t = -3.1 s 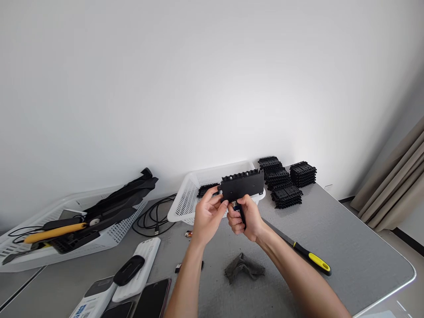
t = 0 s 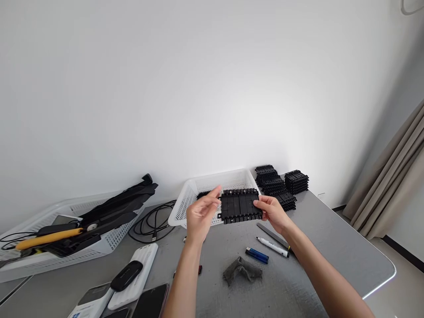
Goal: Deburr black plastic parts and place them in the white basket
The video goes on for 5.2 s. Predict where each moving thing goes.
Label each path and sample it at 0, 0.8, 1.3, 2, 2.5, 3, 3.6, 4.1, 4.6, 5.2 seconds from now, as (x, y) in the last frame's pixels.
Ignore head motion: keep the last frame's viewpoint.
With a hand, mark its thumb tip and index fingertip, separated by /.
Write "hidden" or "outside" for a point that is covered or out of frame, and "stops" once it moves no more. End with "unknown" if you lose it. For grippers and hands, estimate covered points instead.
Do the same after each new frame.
black plastic plate: (240, 205) (235, 203) (225, 199) stops
metal file with black and yellow handle: (286, 246) (287, 247) (301, 227) (255, 178) (241, 197) (246, 194) (237, 200) (236, 199) (238, 198) (244, 194)
left hand: (222, 205)/(223, 208) (229, 204)/(222, 198) (219, 200)/(211, 196) (218, 198)/(210, 196) (222, 199)/(215, 194) (219, 199)/(212, 194) (219, 199)/(211, 194) stops
right hand: (252, 204)/(262, 209) (290, 255)/(288, 246) (309, 233)/(300, 233) (260, 178)/(257, 188) (240, 195)/(257, 202) (242, 192)/(258, 201) (236, 196)/(253, 203) (236, 196)/(252, 204) (237, 194)/(253, 203) (242, 191)/(258, 200)

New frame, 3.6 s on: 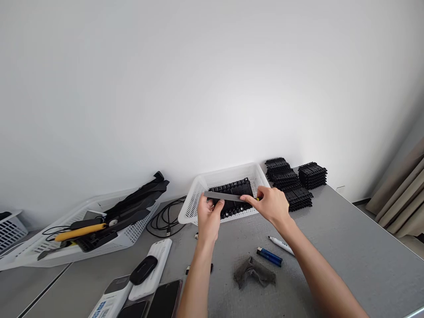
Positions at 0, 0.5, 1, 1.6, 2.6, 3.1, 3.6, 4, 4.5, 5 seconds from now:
black plastic plate: (231, 198) (231, 198) (231, 197) (230, 198) (230, 199) (231, 199) (236, 200) (240, 202) (234, 208) (229, 192)
metal file with black and yellow handle: (244, 200) (243, 198) (244, 198) (252, 193) (251, 194) (251, 195) (262, 180) (259, 183) (259, 187) (259, 186)
right hand: (244, 194)/(263, 201) (243, 194)/(262, 202) (244, 192)/(263, 201) (250, 188)/(268, 198) (248, 190)/(267, 199) (246, 192)/(265, 201) (255, 184)/(264, 189) (248, 191)/(258, 192) (249, 195)/(255, 198) (247, 196)/(251, 191)

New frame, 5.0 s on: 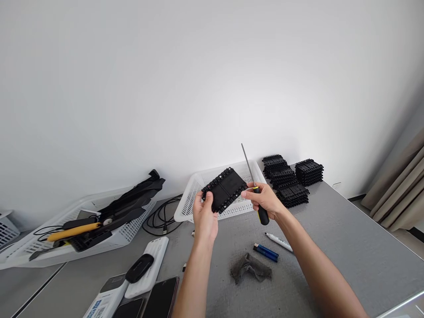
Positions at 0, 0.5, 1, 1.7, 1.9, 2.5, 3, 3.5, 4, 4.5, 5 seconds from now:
black plastic plate: (225, 190) (230, 207) (228, 203) (227, 202) (227, 202) (226, 202) (224, 202) (224, 202) (225, 202) (225, 204) (218, 201)
metal file with black and yellow handle: (254, 184) (252, 179) (232, 203) (234, 203) (238, 199) (242, 195) (247, 190) (236, 200) (240, 197) (245, 191) (251, 197)
left hand: (213, 190)/(210, 189) (233, 197)/(227, 191) (230, 198)/(220, 191) (229, 197)/(219, 190) (227, 196)/(218, 192) (226, 197)/(216, 194) (222, 197)/(214, 193) (223, 197)/(215, 193) (223, 197)/(215, 193) (221, 197)/(213, 193) (216, 193)/(202, 192)
right hand: (242, 193)/(247, 189) (250, 180)/(248, 188) (230, 201)/(239, 219) (233, 198)/(244, 216) (235, 196)/(245, 214) (239, 193)/(251, 209) (243, 190)/(250, 205) (236, 196)/(248, 213) (238, 194)/(246, 210) (244, 189)/(251, 204) (235, 203)/(239, 200)

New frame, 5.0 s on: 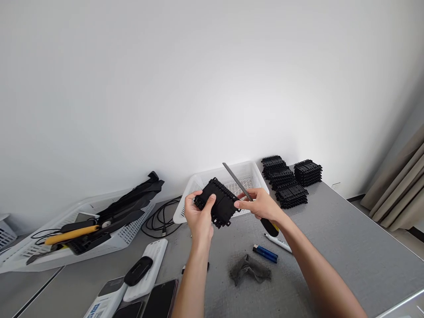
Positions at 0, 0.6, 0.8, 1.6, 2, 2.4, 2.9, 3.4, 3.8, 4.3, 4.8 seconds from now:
black plastic plate: (217, 202) (231, 202) (228, 200) (229, 198) (228, 198) (226, 198) (225, 197) stops
metal file with black and yellow handle: (250, 198) (258, 185) (261, 178) (246, 200) (249, 197) (254, 194) (253, 194) (254, 191) (256, 189) (258, 188) (253, 191)
left hand: (215, 195)/(202, 193) (227, 198)/(220, 191) (223, 198)/(215, 191) (225, 197)/(217, 188) (223, 196)/(215, 189) (222, 197)/(215, 188) (220, 196)/(212, 188) (214, 196)/(206, 187) (216, 196)/(209, 186) stops
right hand: (234, 204)/(238, 201) (248, 184)/(250, 190) (260, 176)/(260, 189) (238, 199)/(254, 204) (242, 194)/(259, 200) (247, 192)/(263, 199) (246, 193)/(263, 199) (247, 190)/(264, 196) (250, 188)/(266, 194) (252, 187)/(268, 194) (246, 191)/(263, 197)

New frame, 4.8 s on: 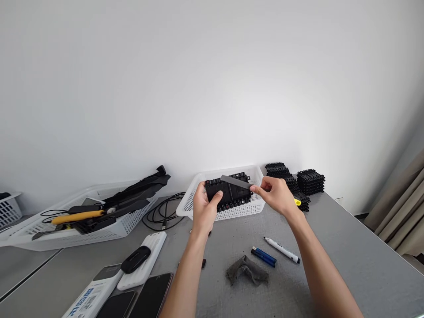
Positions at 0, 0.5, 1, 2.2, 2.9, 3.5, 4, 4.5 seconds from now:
black plastic plate: (228, 192) (228, 192) (228, 192) (235, 202) (230, 188) (235, 202) (232, 201) (231, 200)
metal file with black and yellow handle: (257, 188) (255, 191) (262, 186) (263, 187) (262, 192) (257, 189) (243, 196) (248, 192)
left hand: (223, 190)/(216, 181) (225, 190)/(218, 181) (224, 191)/(217, 181) (234, 192)/(226, 186) (217, 184)/(214, 188) (237, 193)/(232, 186) (234, 192)/(229, 184) (231, 192)/(225, 186)
right hand: (251, 187)/(267, 195) (248, 190)/(264, 197) (256, 185)/(270, 192) (248, 193)/(254, 194) (245, 191)/(250, 187) (244, 188)/(246, 190) (238, 193)/(245, 204) (244, 189)/(248, 200)

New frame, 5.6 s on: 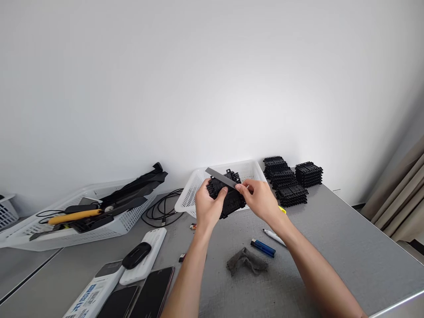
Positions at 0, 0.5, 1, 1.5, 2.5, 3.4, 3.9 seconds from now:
black plastic plate: (227, 194) (227, 194) (225, 193) (227, 192) (231, 184) (228, 176) (230, 179)
metal file with black and yellow handle: (242, 189) (245, 187) (249, 184) (255, 192) (257, 181) (253, 188) (252, 188)
left hand: (227, 186)/(221, 180) (226, 187)/(221, 182) (225, 186)/(218, 181) (224, 190)/(213, 188) (224, 182)/(221, 179) (222, 186)/(216, 179) (224, 185)/(218, 180)
right hand: (239, 186)/(245, 197) (241, 184)/(245, 196) (244, 181)/(249, 194) (242, 182)/(241, 190) (245, 184)/(248, 169) (244, 184)/(261, 194) (244, 184)/(262, 192)

